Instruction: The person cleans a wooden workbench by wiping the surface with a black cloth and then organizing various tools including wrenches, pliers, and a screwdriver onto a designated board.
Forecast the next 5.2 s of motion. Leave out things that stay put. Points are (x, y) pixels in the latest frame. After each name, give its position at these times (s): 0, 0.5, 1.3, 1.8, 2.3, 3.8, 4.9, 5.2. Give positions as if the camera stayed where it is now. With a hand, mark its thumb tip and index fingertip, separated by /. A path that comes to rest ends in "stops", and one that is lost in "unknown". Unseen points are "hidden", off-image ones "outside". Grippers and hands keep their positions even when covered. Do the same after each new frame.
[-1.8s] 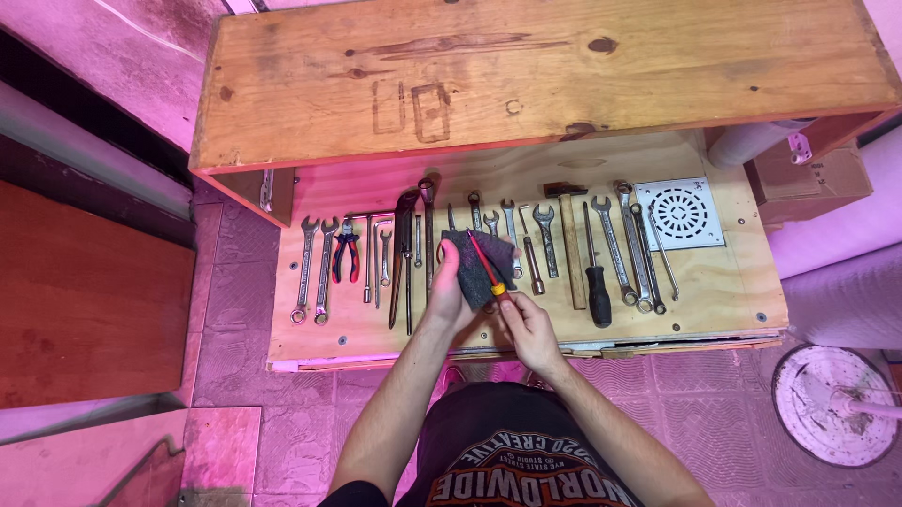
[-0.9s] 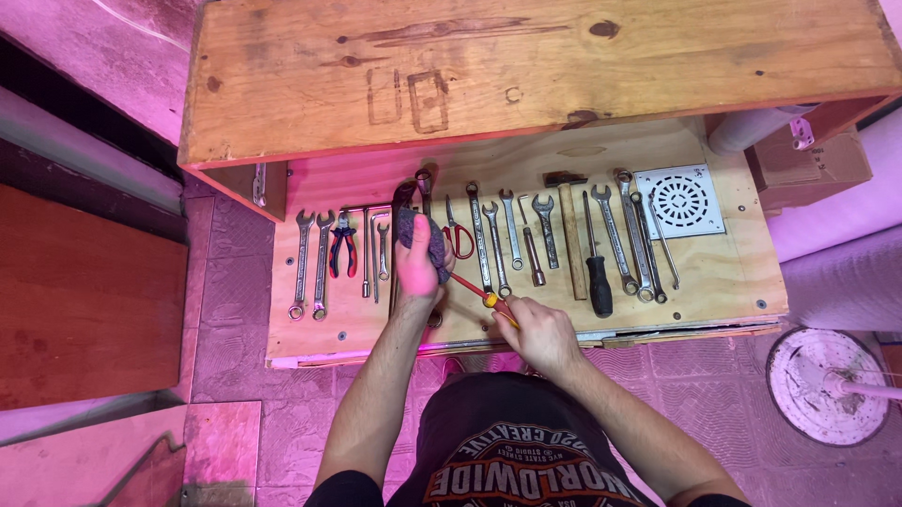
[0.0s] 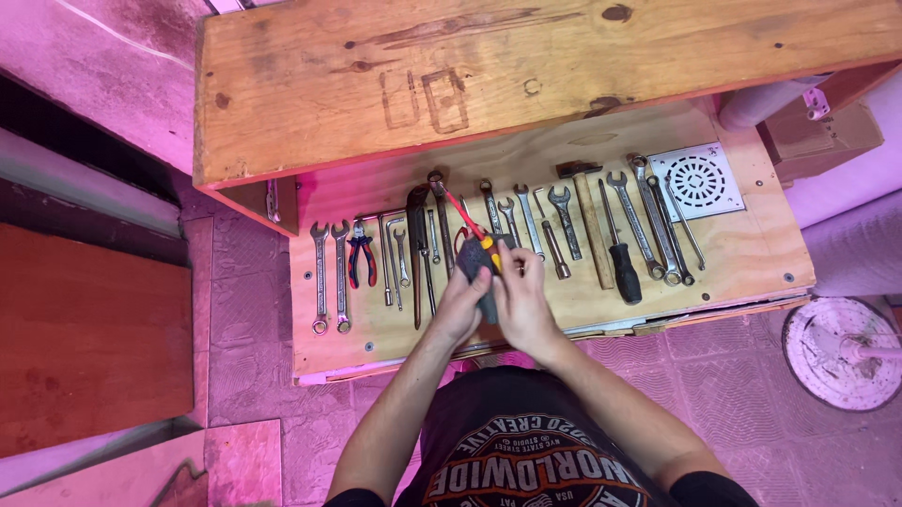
black cloth: (476, 269) (471, 279) (499, 307) (534, 283) (585, 288) (574, 240) (537, 83) (553, 66)
red and yellow screwdriver: (486, 242) (486, 257) (530, 299) (554, 256) (676, 227) (700, 215) stops
left hand: (495, 261)/(490, 239) (490, 277)/(476, 255) (528, 314)/(520, 293) (555, 283)/(537, 255) (592, 288)/(591, 265) (560, 240)/(562, 208) (468, 141)/(454, 125) (469, 141)/(455, 127)
right hand: (500, 279)/(502, 242) (514, 247)/(506, 233) (588, 228)/(568, 270) (553, 267)/(544, 255) (671, 238)/(672, 226) (582, 231)/(565, 204) (500, 111)/(500, 73) (510, 88)/(515, 49)

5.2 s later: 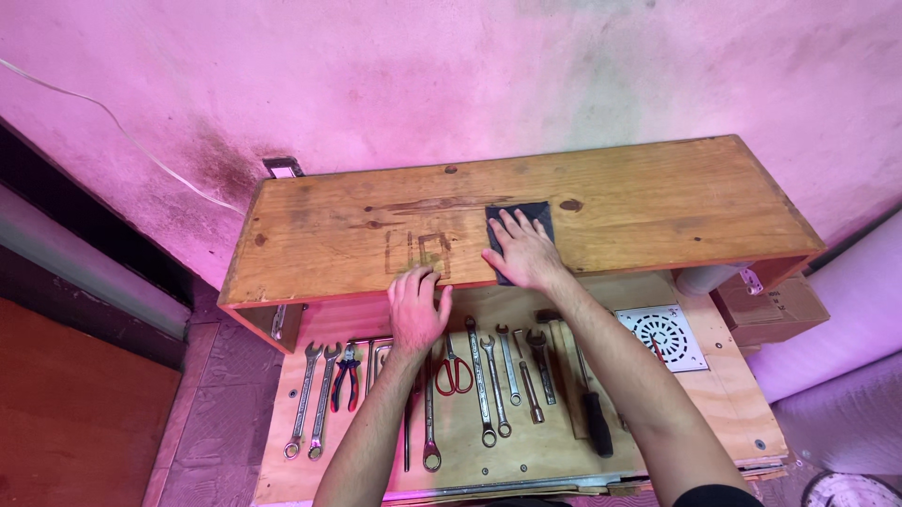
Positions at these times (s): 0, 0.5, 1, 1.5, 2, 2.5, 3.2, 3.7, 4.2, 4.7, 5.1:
black cloth: (520, 237) (525, 246) (487, 251) (482, 239) (493, 243) (390, 251) (253, 277) (258, 263) (294, 248) (292, 262) (290, 279)
left hand: (449, 287)/(438, 275) (448, 288)/(439, 276) (448, 288)/(437, 276) (447, 287)/(436, 275) (446, 285)/(436, 274) (396, 344)/(395, 344) (334, 384)/(335, 384) (327, 386)/(330, 386) (327, 382)/(330, 382) (325, 391)/(328, 391) (328, 383)/(332, 382)
right hand: (485, 250)/(492, 221) (496, 264)/(497, 235) (455, 280)/(457, 244) (445, 271)/(452, 230) (458, 278)/(467, 234) (363, 299)/(362, 250) (241, 303)/(223, 290) (259, 278)/(233, 276) (290, 259)/(270, 254) (295, 275)/(272, 269) (288, 295)/(260, 286)

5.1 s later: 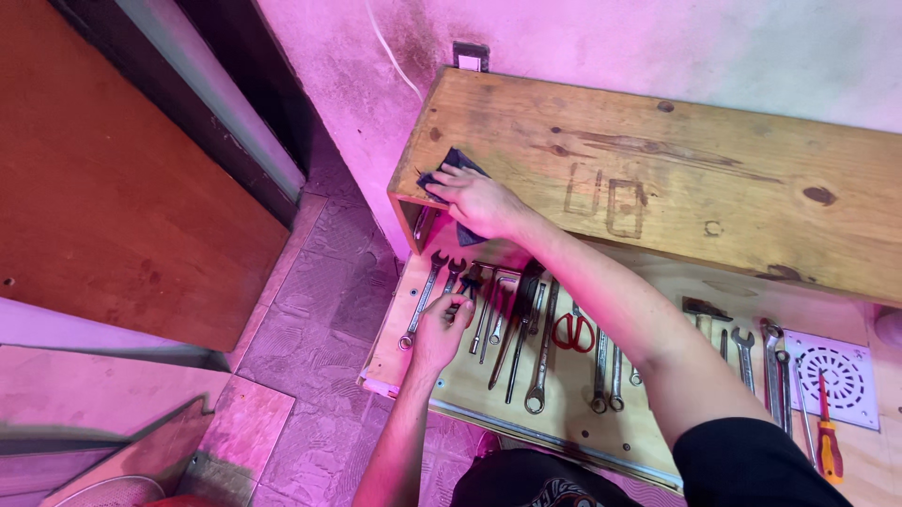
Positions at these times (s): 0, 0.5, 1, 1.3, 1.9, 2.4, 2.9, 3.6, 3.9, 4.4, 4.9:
black cloth: (457, 190) (492, 189) (586, 178) (673, 213) (697, 228) (783, 250) (828, 266) outside (873, 279) outside outside
left hand: (466, 306)/(469, 306) (486, 252)/(488, 250) (551, 172)/(561, 156) (565, 186)/(564, 168) (567, 188)/(569, 169) (612, 201)/(622, 186) (697, 213)/(664, 176) (823, 238)/(759, 203) (809, 230)/(749, 200) (850, 236)/(800, 211) (878, 251)/(823, 212)
right hand: (452, 206)/(426, 189) (482, 202)/(459, 184) (559, 201)/(552, 174) (643, 220)/(643, 185) (663, 229)/(672, 196) (738, 244)/(755, 212) (789, 263)/(795, 231) (878, 274)/(879, 243) (837, 285)/(828, 250) outside/(900, 267) outside

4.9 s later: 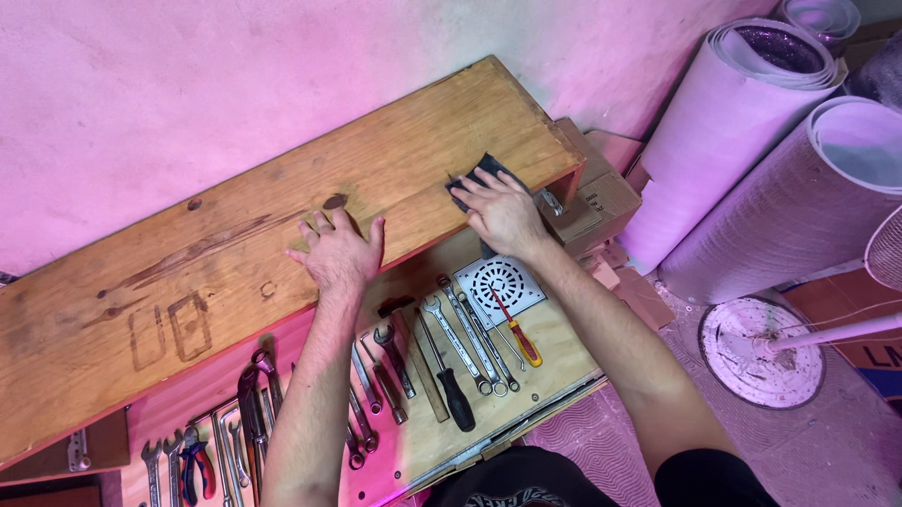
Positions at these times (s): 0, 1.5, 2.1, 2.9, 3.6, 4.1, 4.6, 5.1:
black cloth: (486, 190) (529, 171) (540, 170) (389, 237) (209, 329) (112, 380) (150, 492) (344, 455)
left hand: (378, 220)/(338, 213) (373, 222)/(340, 213) (375, 227)/(344, 216) (378, 389)/(384, 385) (289, 487)/(299, 483) outside outside/(217, 493) (322, 457)/(312, 431)
right hand: (470, 212)/(451, 191) (509, 182)/(492, 167) (519, 179)/(503, 161) (324, 293)/(328, 237) (138, 415)/(130, 345) (43, 459)/(21, 417) (100, 491)/(79, 488) (345, 444)/(348, 426)

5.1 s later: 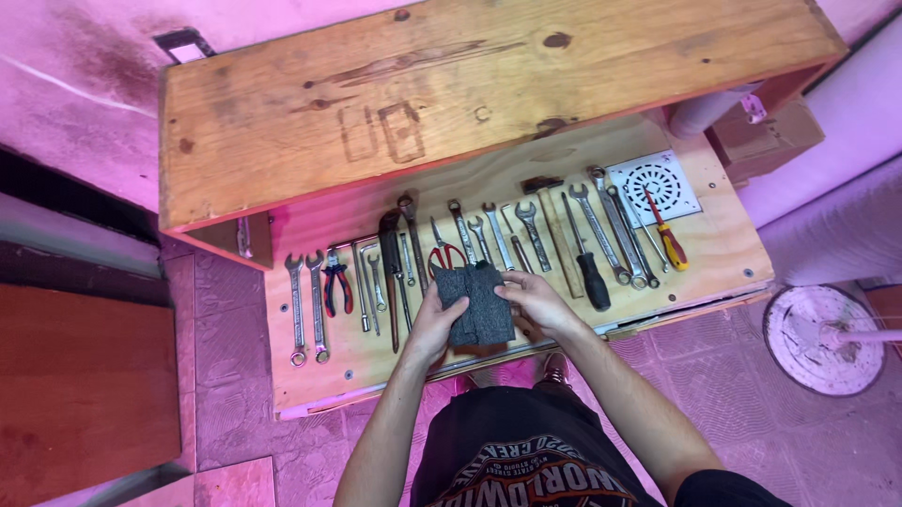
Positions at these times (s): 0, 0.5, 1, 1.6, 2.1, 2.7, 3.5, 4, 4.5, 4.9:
black cloth: (475, 306) (528, 294) (612, 262) (687, 222) stops
left hand: (468, 298)/(456, 275) (520, 294)/(505, 270) (538, 288)/(536, 280) (543, 275)/(542, 274) (440, 307)/(470, 239) (395, 338)/(427, 256) (504, 334)/(498, 259) (488, 298)/(466, 263) (356, 300)/(309, 298) (360, 301)/(318, 296)
right hand: (494, 290)/(491, 278) (566, 278)/(552, 274) (628, 265)/(625, 254) (625, 259)/(622, 258) (677, 228)/(591, 207) (639, 267)/(554, 217) (506, 333)/(493, 261) (525, 282)/(525, 244) (583, 241)/(620, 216) (573, 236)/(616, 213)

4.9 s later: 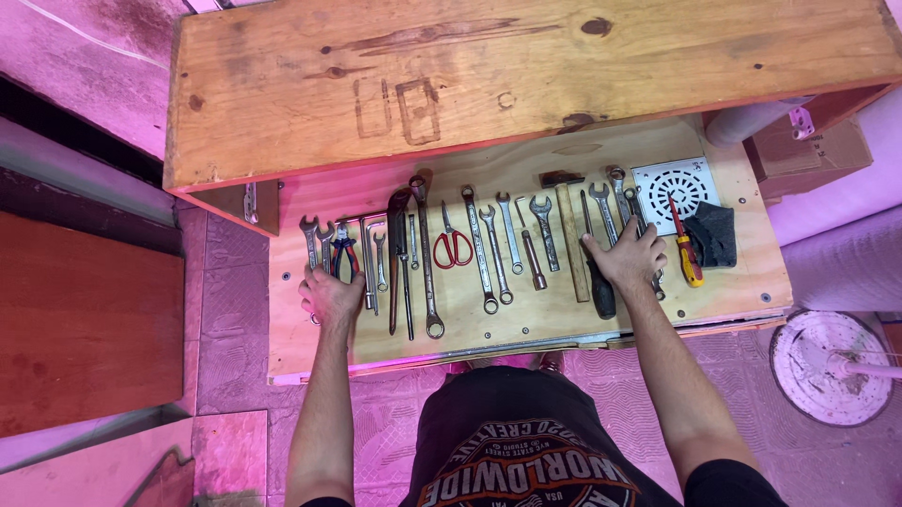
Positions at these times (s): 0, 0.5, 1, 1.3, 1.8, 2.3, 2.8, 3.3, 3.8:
bunch of red-blue pliers and wrenches: (330, 270) (339, 263) (349, 262) (350, 268) (353, 259) (360, 284) (458, 109) (471, 60) (467, 57)
bunch of wrenches and black screwdriver: (616, 244) (603, 245) (600, 247) (598, 250) (608, 254) (589, 264) (541, 75) (514, 47) (521, 42)
left hand: (362, 276)/(320, 267) (372, 267)/(315, 254) (384, 259)/(336, 262) (376, 264)/(343, 262) (365, 265)/(345, 256) (382, 284)/(365, 277) (490, 89)/(474, 96) (481, 37)/(483, 11) (437, 149)/(440, 136)
right hand: (586, 236)/(636, 217) (581, 241)/(628, 212) (589, 245)/(612, 230) (587, 244)/(611, 237) (591, 251)/(600, 249) (581, 253)/(575, 243) (509, 64)/(515, 63) (510, 24)/(500, 17) (543, 86)/(542, 62)

